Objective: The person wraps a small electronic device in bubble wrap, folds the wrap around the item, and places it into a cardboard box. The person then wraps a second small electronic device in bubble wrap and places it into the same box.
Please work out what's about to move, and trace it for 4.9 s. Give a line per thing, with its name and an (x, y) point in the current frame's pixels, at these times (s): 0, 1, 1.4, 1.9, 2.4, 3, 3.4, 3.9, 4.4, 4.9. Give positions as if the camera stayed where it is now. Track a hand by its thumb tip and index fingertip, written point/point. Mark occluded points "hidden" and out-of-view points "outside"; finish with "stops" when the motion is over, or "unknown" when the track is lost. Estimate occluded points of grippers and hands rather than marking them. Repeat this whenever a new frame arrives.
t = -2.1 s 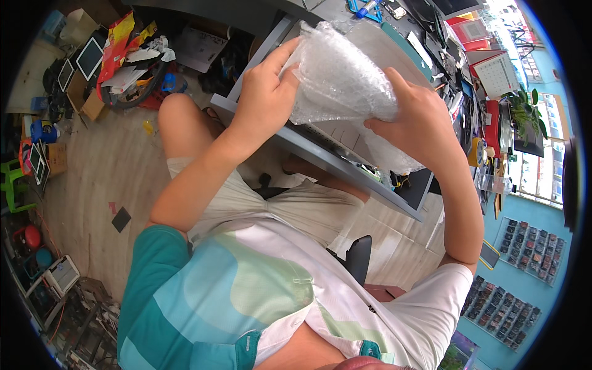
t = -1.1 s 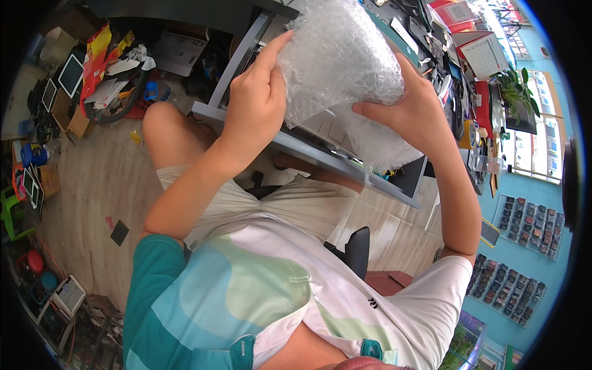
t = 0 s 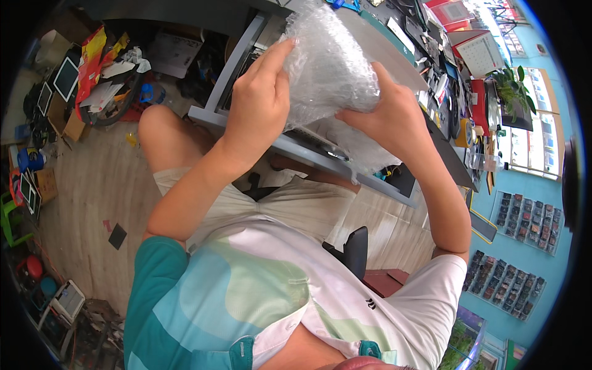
long bubble wrap sheet: (331, 76) (316, 85) (310, 87) (302, 89) (300, 86) (294, 84) (296, 83) (296, 83) (339, 63) (424, 111)
left hand: (278, 70)/(292, 40) (277, 65)/(279, 30) (272, 62)/(277, 27) (271, 64)/(281, 35) (271, 64)/(284, 36) (270, 67)/(283, 40) (271, 64)/(286, 37) (274, 63)/(289, 36) (267, 64)/(270, 17) (315, 84)/(287, 15)
right hand: (345, 114)/(366, 71) (343, 121)/(346, 78) (336, 121)/(341, 80) (331, 122)/(338, 85) (326, 126)/(333, 86) (326, 124)/(329, 85) (327, 122)/(330, 86) (326, 122)/(329, 85) (362, 105)/(380, 64) (450, 110)/(432, 70)

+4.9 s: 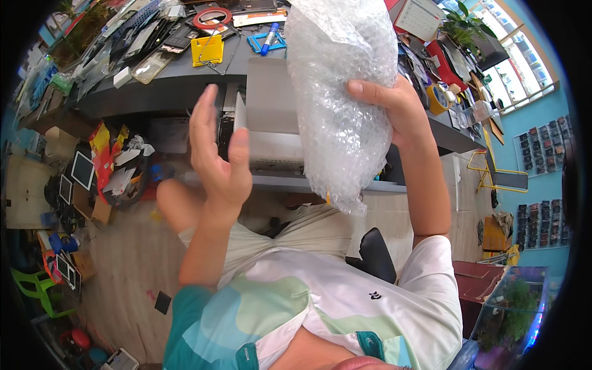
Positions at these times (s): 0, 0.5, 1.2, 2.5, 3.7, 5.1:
long bubble wrap sheet: (340, 102) (240, 129) (199, 164) (263, 141) (266, 143) (298, 113)
left hand: (247, 127)/(212, 89) (259, 188)/(230, 141) (193, 210)/(189, 179) (160, 101)/(182, 78) (281, 161)/(255, 122) (305, 94)/(296, 89)
right hand: (351, 88)/(338, 64) (301, 178)/(301, 97) (262, 239)/(263, 154) (320, 122)/(291, 121) (301, 129)/(281, 116) (324, 108)/(318, 96)

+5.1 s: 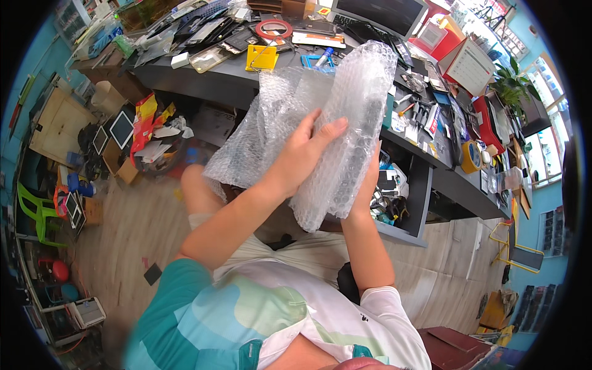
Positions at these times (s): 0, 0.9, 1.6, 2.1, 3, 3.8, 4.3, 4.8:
long bubble wrap sheet: (328, 139) (339, 124) (349, 126) (359, 126) (374, 119) (400, 126) (388, 124) (385, 130)
phone screen in bubble pouch: hidden (318, 124) (311, 136) (321, 129) (332, 126) (334, 122) (272, 83) (345, 131)
left hand: (337, 122)/(333, 116) (335, 116)/(314, 108) (329, 118)/(335, 113) (317, 104)/(342, 105) (342, 111)/(358, 106) (345, 111)/(356, 105) (293, 81)/(304, 70) (339, 107)/(362, 108)
right hand: (352, 140)/(351, 127) (362, 138)/(351, 126) (395, 142)/(407, 117) (388, 136)/(388, 124) (409, 131)/(400, 121) (440, 149)/(433, 134) (435, 141)/(426, 126) (393, 141)/(398, 122)

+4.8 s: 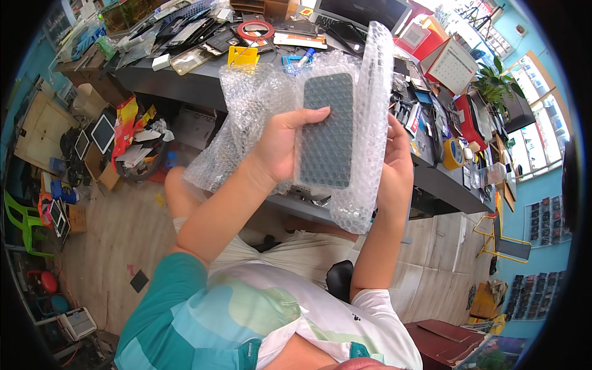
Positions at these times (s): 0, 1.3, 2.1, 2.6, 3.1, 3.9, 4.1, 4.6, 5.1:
long bubble wrap sheet: (365, 129) (356, 127) (378, 126) (393, 123) (405, 135) (391, 166) (389, 178) (387, 179) (403, 173)
phone screen in bubble pouch: (326, 131) (313, 131) (308, 131) (306, 139) (288, 111) (310, 42) (312, 59) (298, 63) (301, 64)
phone screen in bubble pouch: hidden hidden (391, 131) (346, 123) (330, 123) (323, 39) (323, 63) (313, 71) (315, 71)
left hand: (319, 108)/(342, 108) (309, 112)/(330, 111) (309, 116)/(323, 114) (316, 109)/(333, 104) (317, 115)/(320, 109) (324, 36)/(320, 39) (328, 55)/(315, 58) (311, 55)/(294, 38) (346, 102)/(353, 73)
right hand: (374, 140)/(379, 121) (372, 141)/(385, 113) (418, 141)/(409, 127) (384, 136)/(380, 123) (408, 137)/(395, 127) (473, 171)/(469, 150) (414, 143)/(411, 136) (420, 141)/(418, 133) (485, 126)/(484, 109)

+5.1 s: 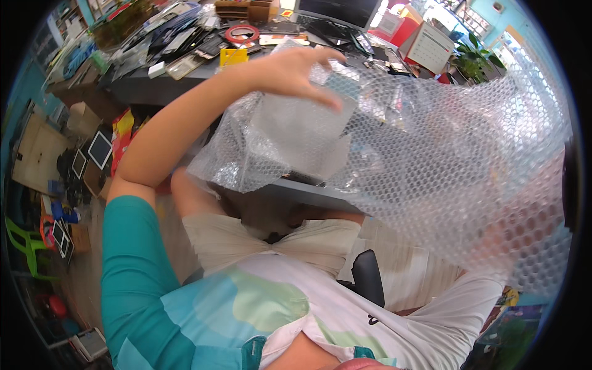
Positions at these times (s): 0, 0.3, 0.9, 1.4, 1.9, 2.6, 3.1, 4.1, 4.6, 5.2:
long bubble wrap sheet: (398, 148) (385, 127) (170, 39) (84, 157) (177, 152) (181, 154) (210, 150) (239, 169) (219, 169) (220, 175)
left hand: (338, 87)/(341, 61) (311, 77)/(314, 62) (37, 78)/(39, 78) (37, 246)/(36, 246) (128, 254)/(128, 256) (160, 120)/(161, 91) (188, 111)/(189, 93) (197, 173)/(199, 136) (157, 182)/(150, 178) (156, 199)/(150, 193)
right hand: (468, 95)/(465, 80) (490, 78)/(486, 62) unknown

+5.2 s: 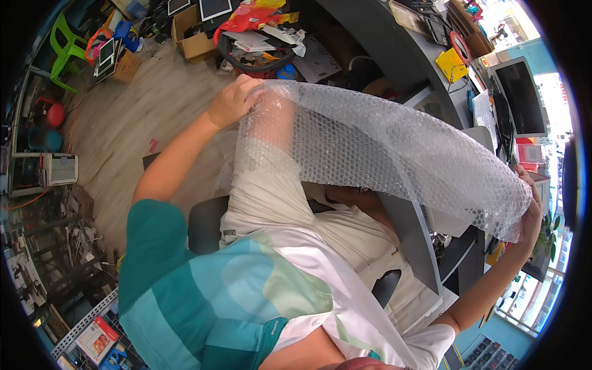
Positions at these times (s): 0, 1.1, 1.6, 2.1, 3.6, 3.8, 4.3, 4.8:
long bubble wrap sheet: (370, 143) (385, 144) (380, 136) (392, 141) (474, 183) (475, 187) (494, 112) (477, 67)
left hand: (257, 94)/(258, 84) (251, 122)/(249, 113) (233, 112)/(219, 110) (249, 124)/(246, 109) (537, 195)/(533, 183) (532, 209)/(528, 197) unknown
right hand: (523, 191)/(521, 170) (557, 187)/(555, 175) (556, 193)/(555, 182) (555, 213)/(553, 203) (536, 217)/(533, 209) (537, 218)/(538, 216) (538, 157)/(532, 151) (483, 132)/(495, 138)

